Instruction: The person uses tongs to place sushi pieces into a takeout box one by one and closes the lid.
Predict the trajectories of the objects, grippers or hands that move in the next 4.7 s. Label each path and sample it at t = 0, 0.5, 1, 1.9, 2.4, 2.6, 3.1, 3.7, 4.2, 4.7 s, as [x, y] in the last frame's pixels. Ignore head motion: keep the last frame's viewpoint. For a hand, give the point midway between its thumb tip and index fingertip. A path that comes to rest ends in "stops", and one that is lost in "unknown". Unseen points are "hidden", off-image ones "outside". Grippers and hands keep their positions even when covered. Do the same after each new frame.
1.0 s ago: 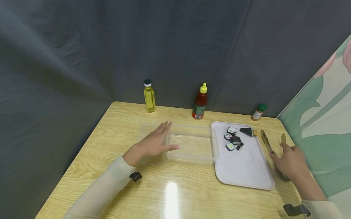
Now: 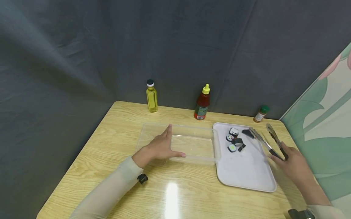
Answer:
metal tongs with black handles: [270, 144] [265, 144] [263, 141] [242, 137] [220, 139] [212, 140] [200, 141] [194, 140] [200, 138] [220, 131]
cone-shaped sushi hand roll: [247, 133] [250, 133] [247, 129] [220, 125] [199, 130] [192, 132] [182, 136] [178, 136] stops
right hand: [280, 148] [275, 150] [273, 147] [251, 143] [231, 144] [224, 144] [210, 144] [202, 143] [208, 143] [230, 140]

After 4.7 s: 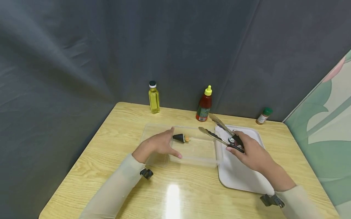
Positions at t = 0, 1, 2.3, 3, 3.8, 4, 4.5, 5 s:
metal tongs with black handles: [223, 133] [261, 149] [264, 150] [236, 146] [201, 146] [197, 147] [193, 147] [192, 144]
square sushi roll with green center: [244, 150] [244, 150] [239, 144] [213, 141] [183, 146] [181, 147] [178, 147] [176, 146]
right hand: [233, 142] [275, 154] [279, 155] [250, 150] [215, 148] [212, 148] [207, 149] [206, 147]

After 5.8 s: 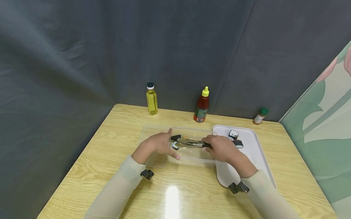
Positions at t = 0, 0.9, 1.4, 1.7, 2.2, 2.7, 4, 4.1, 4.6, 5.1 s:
metal tongs with black handles: [194, 143] [232, 144] [250, 145] [257, 146] [258, 150] [260, 155] [242, 148] [237, 148] [215, 147] [201, 149]
sushi piece with red roe topping: [238, 144] [238, 144] [238, 144] [238, 144] [237, 144] [240, 146] [219, 139] [213, 140] [194, 143] [183, 147]
right hand: [207, 145] [243, 150] [260, 152] [266, 152] [269, 155] [272, 161] [253, 153] [248, 153] [227, 151] [213, 150]

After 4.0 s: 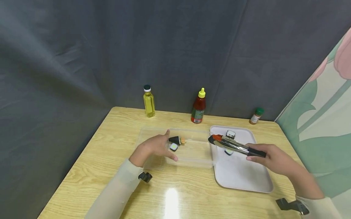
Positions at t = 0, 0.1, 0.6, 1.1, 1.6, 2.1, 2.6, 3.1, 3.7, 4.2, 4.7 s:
metal tongs with black handles: [239, 147] [234, 147] [212, 148] [199, 149] [194, 151] [198, 145] [220, 135] [235, 142] [247, 153] [248, 157] [249, 158]
sushi piece with red roe topping: [216, 139] [210, 140] [191, 144] [181, 148] [176, 152] stops
right hand: [249, 152] [245, 152] [224, 151] [211, 151] [203, 152] [210, 147] [229, 142] [246, 152] [258, 162] [259, 166] [262, 164]

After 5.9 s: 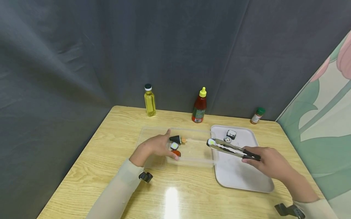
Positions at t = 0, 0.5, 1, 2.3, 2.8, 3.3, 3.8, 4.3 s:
metal tongs with black handles: [235, 150] [219, 150] [204, 147] [200, 147] [216, 142] [235, 136] [242, 144] [244, 146]
square sushi roll with green center: [211, 142] [197, 146] [187, 146] [181, 153] stops
right hand: [246, 155] [231, 154] [218, 150] [214, 151] [230, 152] [245, 145] [253, 150] [256, 152]

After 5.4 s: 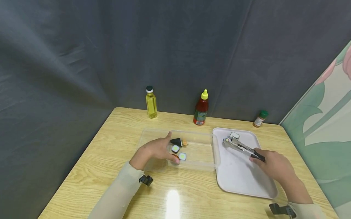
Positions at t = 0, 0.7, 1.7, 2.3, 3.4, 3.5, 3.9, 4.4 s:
metal tongs with black handles: [245, 149] [241, 145] [211, 149] [203, 150] [199, 149] [200, 148] [221, 135] [246, 138]
small round sushi roll: [227, 141] [222, 134] [193, 147] [188, 149] [185, 150] stops
right hand: [256, 155] [252, 150] [223, 153] [216, 153] [212, 151] [213, 151] [231, 145] [257, 147]

